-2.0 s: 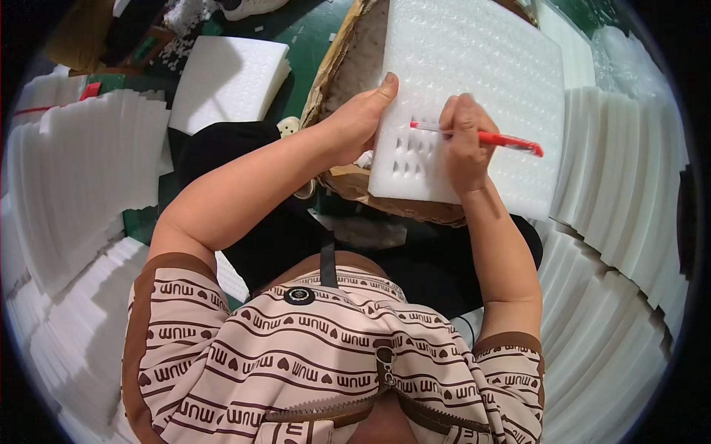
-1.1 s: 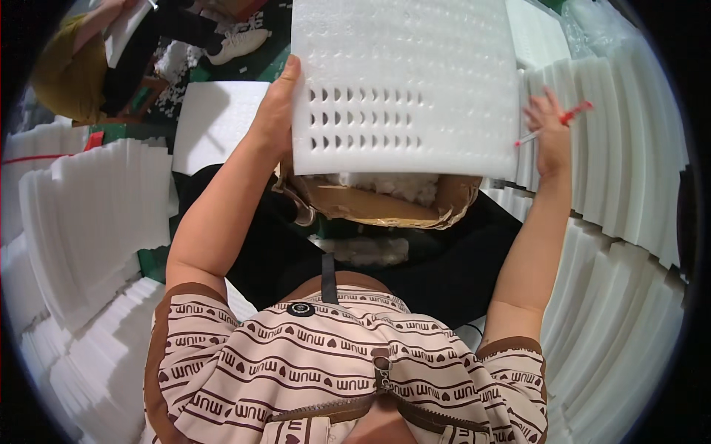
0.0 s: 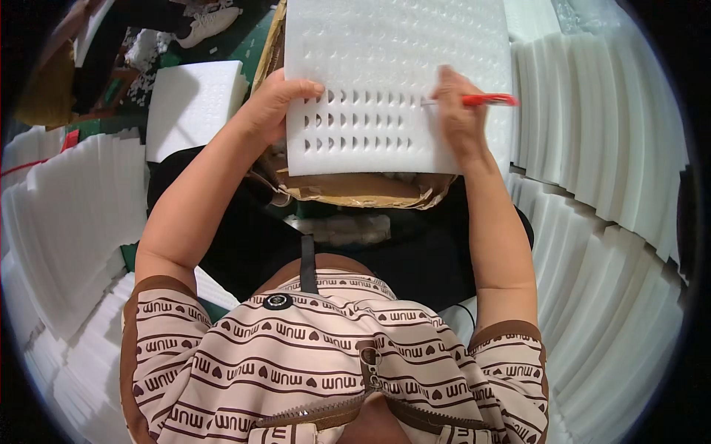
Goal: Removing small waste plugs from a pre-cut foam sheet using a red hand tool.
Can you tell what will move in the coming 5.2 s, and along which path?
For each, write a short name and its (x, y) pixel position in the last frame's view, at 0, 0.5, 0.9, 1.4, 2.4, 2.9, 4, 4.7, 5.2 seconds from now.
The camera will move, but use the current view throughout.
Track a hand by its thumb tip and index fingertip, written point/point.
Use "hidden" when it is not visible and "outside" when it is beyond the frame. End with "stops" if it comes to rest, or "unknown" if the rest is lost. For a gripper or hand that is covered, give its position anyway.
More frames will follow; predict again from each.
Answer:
white perforated foam sheet: (398, 61) (399, 62) (399, 64) (392, 62) (396, 64) (397, 65) (398, 67) (392, 64) (373, 22)
red pen: (471, 100) (469, 117) (455, 113) (487, 127) (491, 130) (469, 130) (480, 118) (416, 154) (537, 107)
left hand: (320, 92)/(326, 84) (319, 88)/(324, 83) (319, 88)/(323, 83) (309, 84)/(316, 80) (311, 82)/(317, 78) (314, 86)/(320, 82) (315, 88)/(317, 82) (302, 81)/(307, 75) (275, 58)/(287, 52)
right hand: (447, 74)/(439, 101) (428, 94)/(433, 124) (425, 91)/(430, 121) (446, 106)/(445, 135) (452, 104)/(451, 135) (432, 101)/(435, 126) (458, 89)/(454, 115) (416, 122)/(425, 144) (538, 77)/(528, 61)

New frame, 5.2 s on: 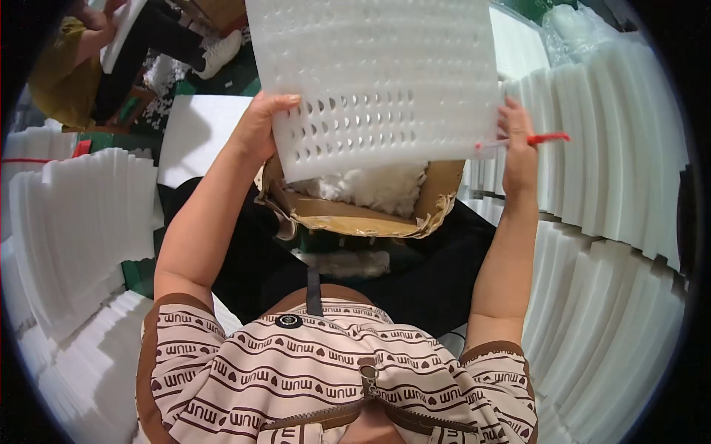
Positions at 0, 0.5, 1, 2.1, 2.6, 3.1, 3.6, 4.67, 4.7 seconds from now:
white perforated foam sheet: (380, 69) (376, 113) (382, 119) (386, 129) (388, 128) (392, 128) (394, 130) (396, 123) (395, 124)
red pen: (522, 140) (502, 137) (472, 129) (471, 137) (480, 134) (462, 140) (420, 152) (440, 145) (432, 149)
left hand: (295, 97)/(304, 92) (296, 90)/(308, 91) (311, 97)/(318, 98) (325, 121)/(326, 107) (329, 120)/(326, 108) (332, 120)/(331, 109) (336, 126)/(336, 113) stops
right hand: (523, 112)/(514, 98) (490, 114)/(487, 107) (469, 98)/(451, 127) (450, 113)/(445, 142) (471, 107)/(459, 133) (438, 121)/(438, 143) (397, 123)/(411, 147) (398, 125)/(404, 149) (392, 127)/(399, 150)

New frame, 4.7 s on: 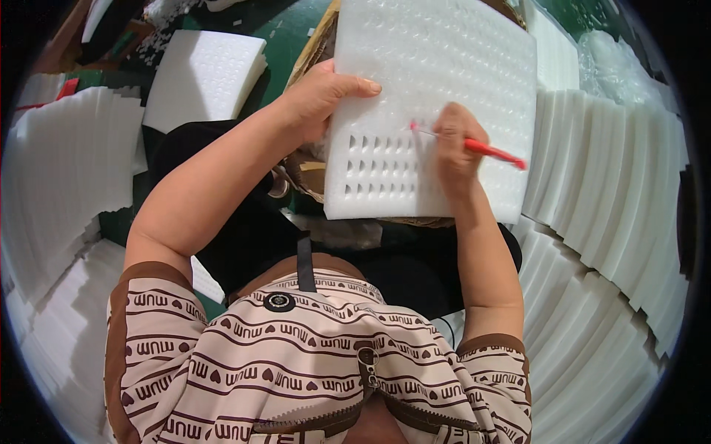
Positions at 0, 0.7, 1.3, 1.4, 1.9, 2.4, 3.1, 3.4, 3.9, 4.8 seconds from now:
white perforated foam sheet: (435, 107) (433, 104) (438, 104) (436, 102) (431, 102) (452, 94) (436, 79) (425, 74) (432, 93) (436, 73)
red pen: (469, 143) (471, 133) (413, 155) (446, 134) (447, 138) (378, 173) (550, 143) (529, 137) (525, 144) (536, 138)
left hand: (378, 93)/(375, 78) (378, 84)/(379, 81) (380, 86)/(384, 88) (378, 84)/(382, 84) (374, 82)/(380, 88) (380, 99)/(388, 107) (345, 57)/(353, 61) (313, 34)/(357, 46) (351, 150)/(385, 159) (304, 35)/(344, 41)
right hand: (433, 109)/(433, 134) (434, 106)/(438, 132) (401, 117)/(401, 139) (418, 105)/(416, 133) (423, 109)/(418, 136) (358, 127)/(369, 141) (552, 118)/(545, 114) (531, 107)/(518, 100) (528, 108)/(521, 106) (531, 108)/(526, 105)

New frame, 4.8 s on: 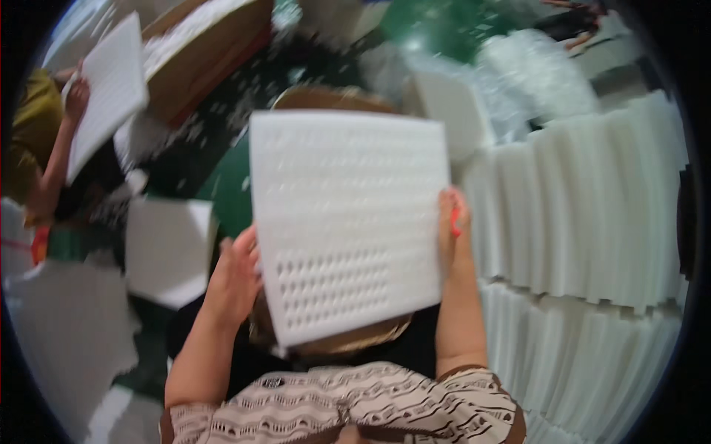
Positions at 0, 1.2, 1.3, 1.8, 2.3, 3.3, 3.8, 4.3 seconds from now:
white perforated foam sheet: (350, 220) (346, 238) (345, 238) (349, 238) (357, 232) stops
red pen: (455, 216) (402, 238) (372, 254) (381, 242) (397, 225) (399, 234) (355, 249) (385, 238)
left hand: (241, 244)/(271, 226) (287, 249)/(282, 233) (289, 249)/(284, 231) (281, 247)/(282, 231) (302, 256)/(304, 236) (304, 246)/(308, 230) (297, 255)/(297, 233) (292, 256)/(300, 233)
right hand: (443, 194)/(439, 191) (374, 223)/(376, 241) (358, 231)/(366, 244) (355, 233)/(361, 247) (377, 216)/(375, 229) (382, 221)/(379, 236) (342, 234)/(347, 246) (364, 223)/(360, 242)

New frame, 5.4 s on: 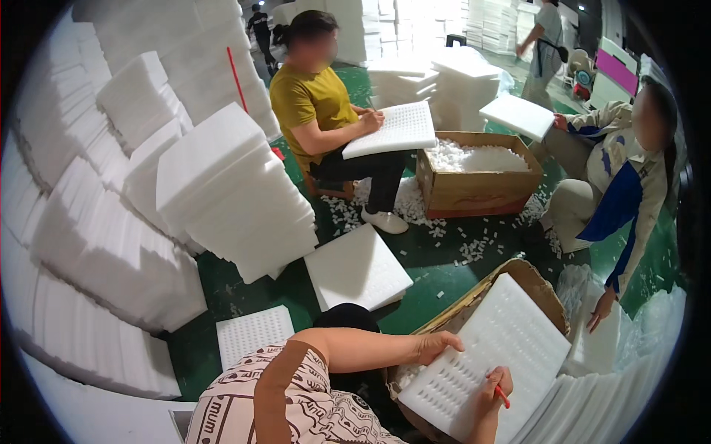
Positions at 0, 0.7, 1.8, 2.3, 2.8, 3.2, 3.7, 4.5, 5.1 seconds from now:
white perforated foam sheet: (489, 361) (488, 354) (489, 363) (487, 377) (470, 386) (451, 396) (454, 405) (476, 401) (460, 424)
red pen: (499, 392) (502, 397) (496, 393) (498, 393) (473, 405) (451, 413) (442, 418) (507, 413) (446, 436)
left hand: (461, 350)/(471, 356) (465, 345)/(485, 354) (464, 348)/(480, 350) (469, 360)/(471, 356) (424, 369)/(433, 359) (406, 366)/(414, 361) (407, 368)/(420, 359) (451, 362)/(458, 357) (447, 393)/(449, 385)
right hand: (501, 370)/(489, 381) (507, 371)/(491, 385) (498, 371)/(485, 382) (494, 375)/(485, 385) (465, 387)/(456, 391) (440, 397)/(437, 397) (429, 405)/(428, 402) (517, 393)/(491, 402) (462, 408)/(454, 419)

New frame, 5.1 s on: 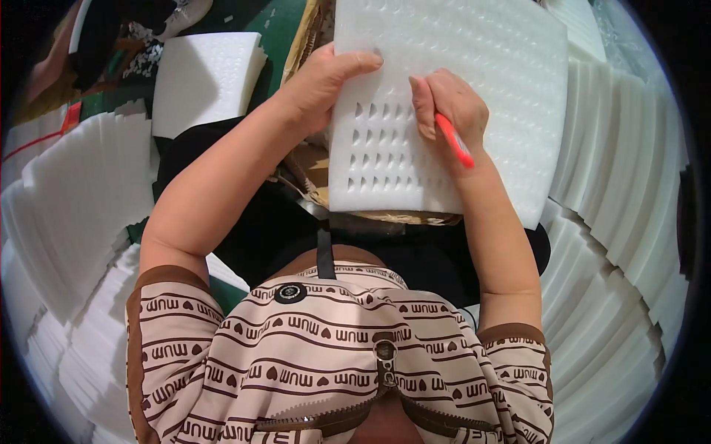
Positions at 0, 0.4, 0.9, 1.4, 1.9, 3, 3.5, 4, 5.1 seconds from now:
white perforated foam sheet: (450, 102) (448, 117) (446, 116) (442, 117) (444, 118) (446, 123) (441, 123) (437, 122) (432, 138)
red pen: (447, 131) (496, 130) (453, 141) (474, 128) (459, 127) (503, 154) (501, 146) (514, 137) (525, 142)
left hand: (383, 65)/(384, 59) (379, 82)/(379, 75) (369, 69)/(377, 79) (352, 56)/(377, 78) (353, 56)/(381, 82) (352, 65)/(368, 85) (362, 93)/(363, 86) (357, 100)/(359, 88) (353, 112)/(353, 97)
right hand: (430, 75)/(435, 99) (453, 99)/(441, 111) (417, 91)/(424, 117) (445, 89)/(438, 119) (417, 94)/(406, 118) (484, 111)/(461, 139) (510, 106)/(490, 136) (512, 92)/(497, 124) (484, 100)/(476, 130)

